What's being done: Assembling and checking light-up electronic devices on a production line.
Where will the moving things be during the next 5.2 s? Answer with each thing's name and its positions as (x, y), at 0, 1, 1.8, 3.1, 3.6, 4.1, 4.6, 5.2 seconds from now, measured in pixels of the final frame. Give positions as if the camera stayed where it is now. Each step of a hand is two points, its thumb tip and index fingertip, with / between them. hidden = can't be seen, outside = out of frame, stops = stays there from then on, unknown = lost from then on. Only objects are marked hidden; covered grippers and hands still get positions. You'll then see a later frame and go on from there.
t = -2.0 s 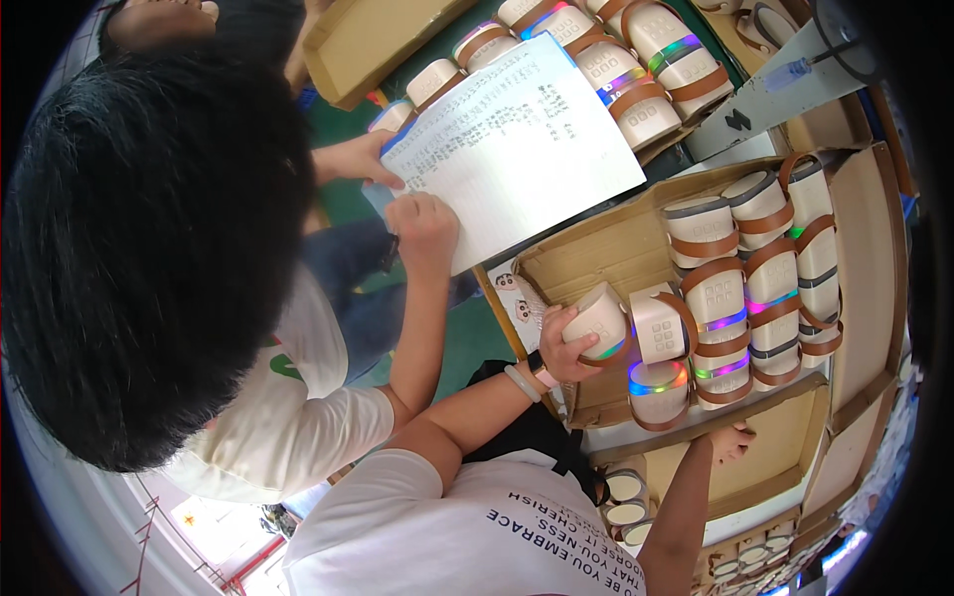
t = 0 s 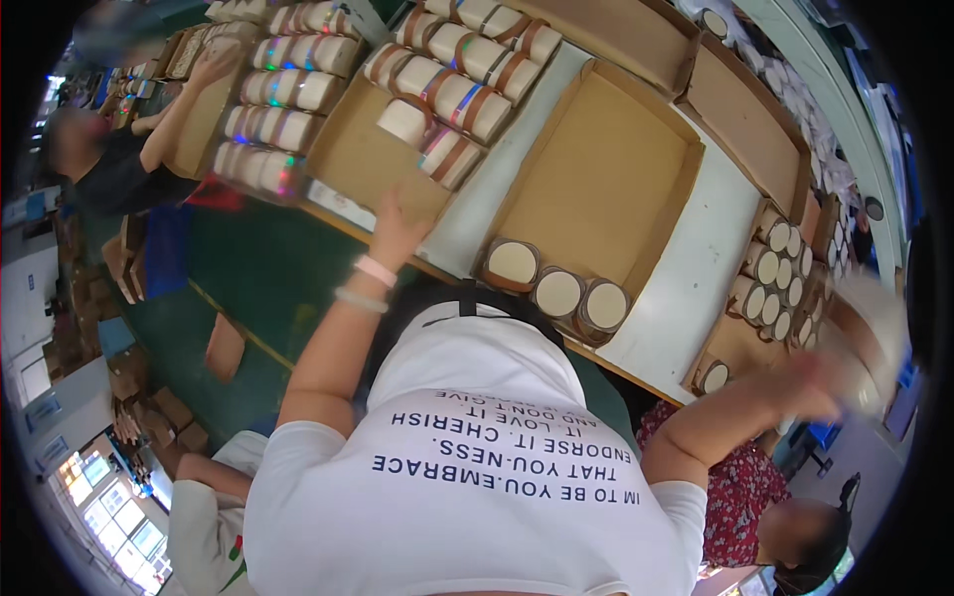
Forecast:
cream light-up speaker with brown strap: (862, 340) (648, 238) (540, 214) stops
cream light-up speaker with brown strap: (449, 156) (419, 126) (428, 192) (803, 563) (784, 341) (586, 242) stops
cream light-up speaker with brown strap: (486, 115) (486, 115) (486, 115) (486, 115) (484, 117) (487, 181) (511, 214) (784, 550)
left hand: (428, 219)/(403, 182) (384, 127)/(429, 125) (424, 228)/(393, 164) (471, 120)/(510, 101) (468, 130)/(490, 134) (431, 134)/(485, 145) (474, 189)/(495, 177) (460, 111)/(451, 94)
right hand: (841, 340)/(827, 306) (662, 231)/(661, 223) (498, 241)/(520, 174) outside (784, 360)/(790, 335) (577, 263)/(592, 216) (522, 261)/(582, 203) (672, 312)/(682, 289)

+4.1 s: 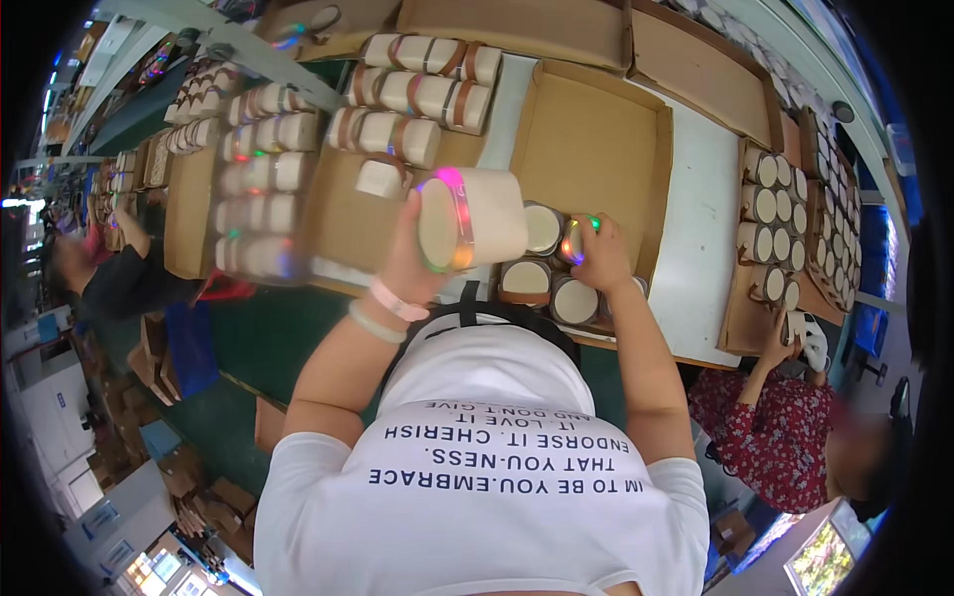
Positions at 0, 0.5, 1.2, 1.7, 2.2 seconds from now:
cream light-up speaker with brown strap: (471, 218) (504, 242) (853, 477) (867, 414) (653, 256)
cream light-up speaker with brown strap: (416, 142) (416, 142) (411, 136) (412, 226) (423, 213)
left hand: (406, 190)/(459, 184) (460, 231)/(477, 211) (429, 154)/(416, 140) (393, 221)/(389, 201) (415, 227)/(389, 201)
right hand: (582, 264)/(583, 215) (526, 282)/(565, 211) (683, 283)/(688, 258) (738, 397)/(740, 382) (644, 258)/(680, 246)

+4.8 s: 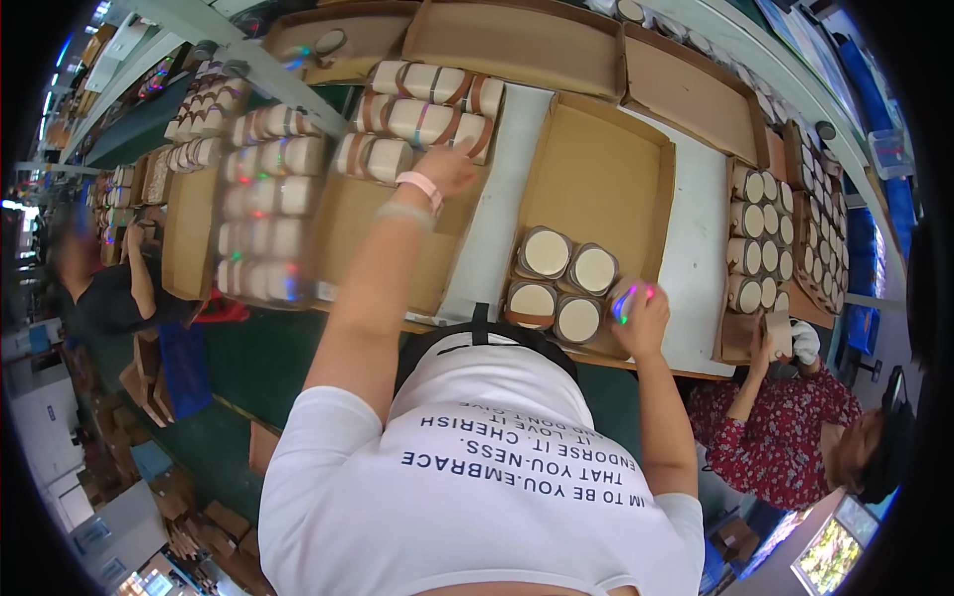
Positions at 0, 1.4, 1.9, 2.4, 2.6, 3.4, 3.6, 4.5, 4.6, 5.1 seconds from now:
cream light-up speaker with brown strap: (435, 124) (495, 226) (850, 446) (842, 446) (595, 275) (617, 336) (606, 349) (611, 346) stops
cream light-up speaker with brown strap: hidden (282, 284) (282, 284) (290, 278) (284, 278) (290, 280) (291, 277) (470, 245) (492, 258) (851, 399)
left hand: (467, 154)/(462, 152) (478, 270)/(463, 189) (422, 271)/(407, 240) (304, 259)/(284, 261) (295, 264)/(281, 269) (305, 291)/(278, 277) (308, 291)/(283, 269) (484, 299)/(472, 257) (477, 306)/(465, 254) (280, 261)/(300, 262)
right hand: (625, 314)/(644, 279) (506, 280)/(492, 234) (719, 399)/(768, 367) (574, 317)/(639, 222) (598, 319)/(656, 239) (620, 353)/(630, 313) (613, 365)/(613, 323) (527, 250)/(520, 205) (537, 263)/(543, 208) (823, 447)/(843, 428)

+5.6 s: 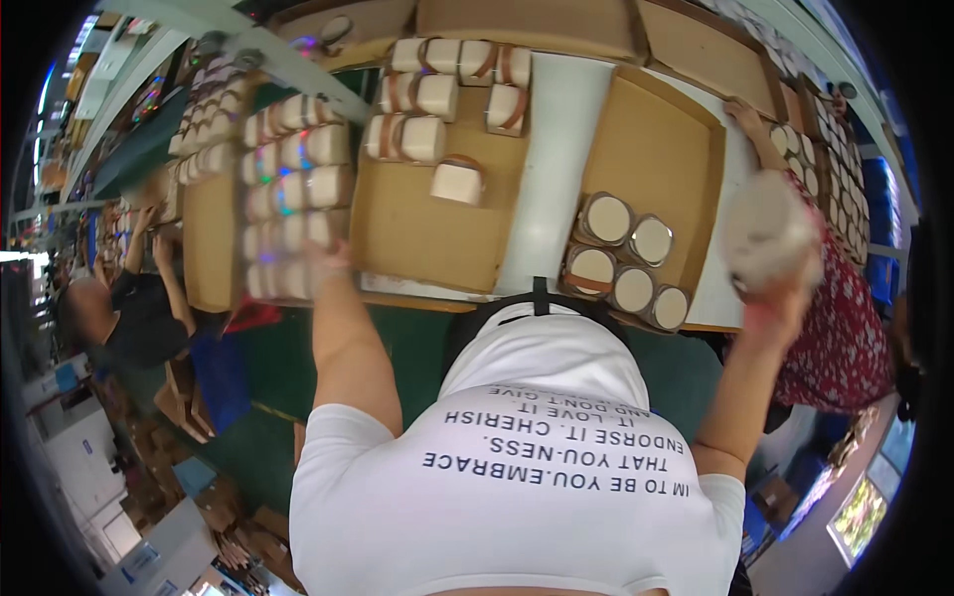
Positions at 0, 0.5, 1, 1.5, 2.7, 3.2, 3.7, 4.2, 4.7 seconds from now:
cream light-up speaker with brown strap: (771, 232) (691, 264) (680, 257) (678, 243) stops
cream light-up speaker with brown strap: (324, 238) (309, 228) (410, 253) (576, 219) (513, 194) (604, 165) (602, 167) (618, 167) (618, 167)
cream light-up speaker with brown strap: (441, 55) (441, 55) (441, 55) (441, 55) (441, 55) (441, 55) (445, 53) (554, 135) (574, 214)
left hand: (305, 240)/(315, 241) (310, 254)/(326, 227) (403, 272)/(350, 222) (562, 265)/(516, 183) (521, 267)/(532, 256) (432, 76)/(420, 79) (443, 69)/(439, 73) (513, 179)/(509, 172) (562, 252)/(551, 169)
right hand: (802, 267)/(805, 225) (687, 270)/(713, 244) (684, 274)/(678, 237) (546, 261)/(577, 178) (538, 226)/(525, 184) (608, 186)/(610, 143) (603, 191)/(601, 141) (554, 187)/(579, 99) (587, 222)/(569, 161)

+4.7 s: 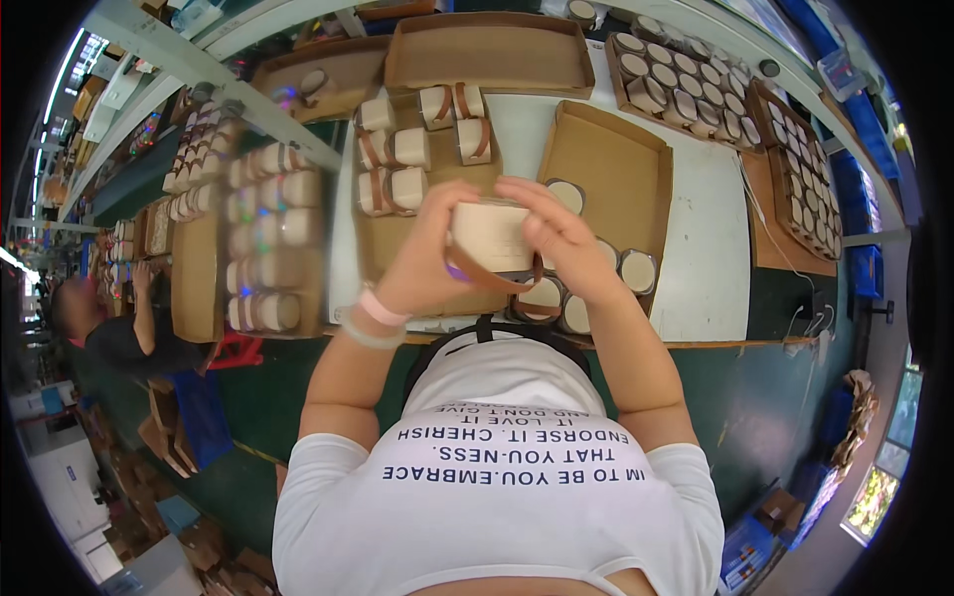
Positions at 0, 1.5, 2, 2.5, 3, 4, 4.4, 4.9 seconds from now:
cream light-up speaker with brown strap: (493, 238) (506, 240) (485, 219) (487, 228) (467, 194) (885, 400) (842, 491) (637, 254)
left hand: (497, 281)/(478, 201) (521, 279)/(475, 202) (431, 202)/(481, 193) (440, 214)/(503, 205) (485, 231)/(427, 178) (424, 299)/(418, 281) (425, 298)/(416, 277) (440, 265)/(406, 241)
right hand: (511, 247)/(499, 193) (536, 183)/(512, 192) (587, 191)/(584, 168) (485, 227)/(476, 190) (481, 220)/(505, 164) unknown

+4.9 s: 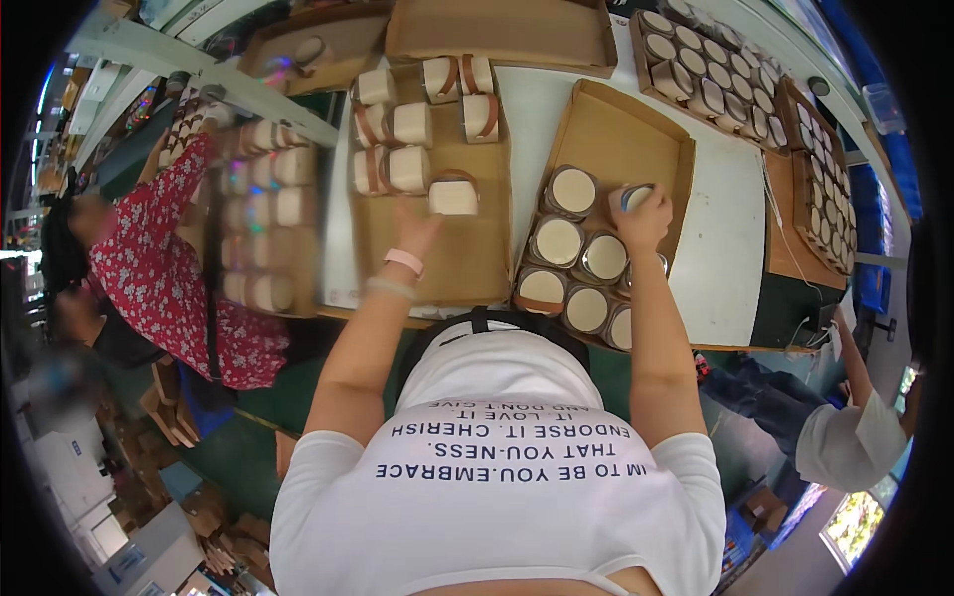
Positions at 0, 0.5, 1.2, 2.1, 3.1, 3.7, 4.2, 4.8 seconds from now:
cream light-up speaker with brown strap: (638, 201) (640, 225) (647, 227) hidden hidden hidden hidden hidden
shallow brown cardboard tray: (431, 186) (431, 186) (460, 202) (497, 181) (344, 72) stops
left hand: (437, 216)/(402, 194) (385, 232)/(350, 219) (385, 240)/(389, 204) (439, 203)/(439, 176) (393, 72)/(400, 52) (392, 80)/(408, 48) (390, 80)/(408, 46) (401, 72)/(409, 59)
right hand: (620, 210)/(660, 183) (626, 246)/(641, 198) (538, 244)/(543, 211) (562, 178)/(565, 168) (470, 65)/(473, 32) (480, 66)/(473, 46) (482, 61)/(479, 54) (483, 59)/(485, 61)

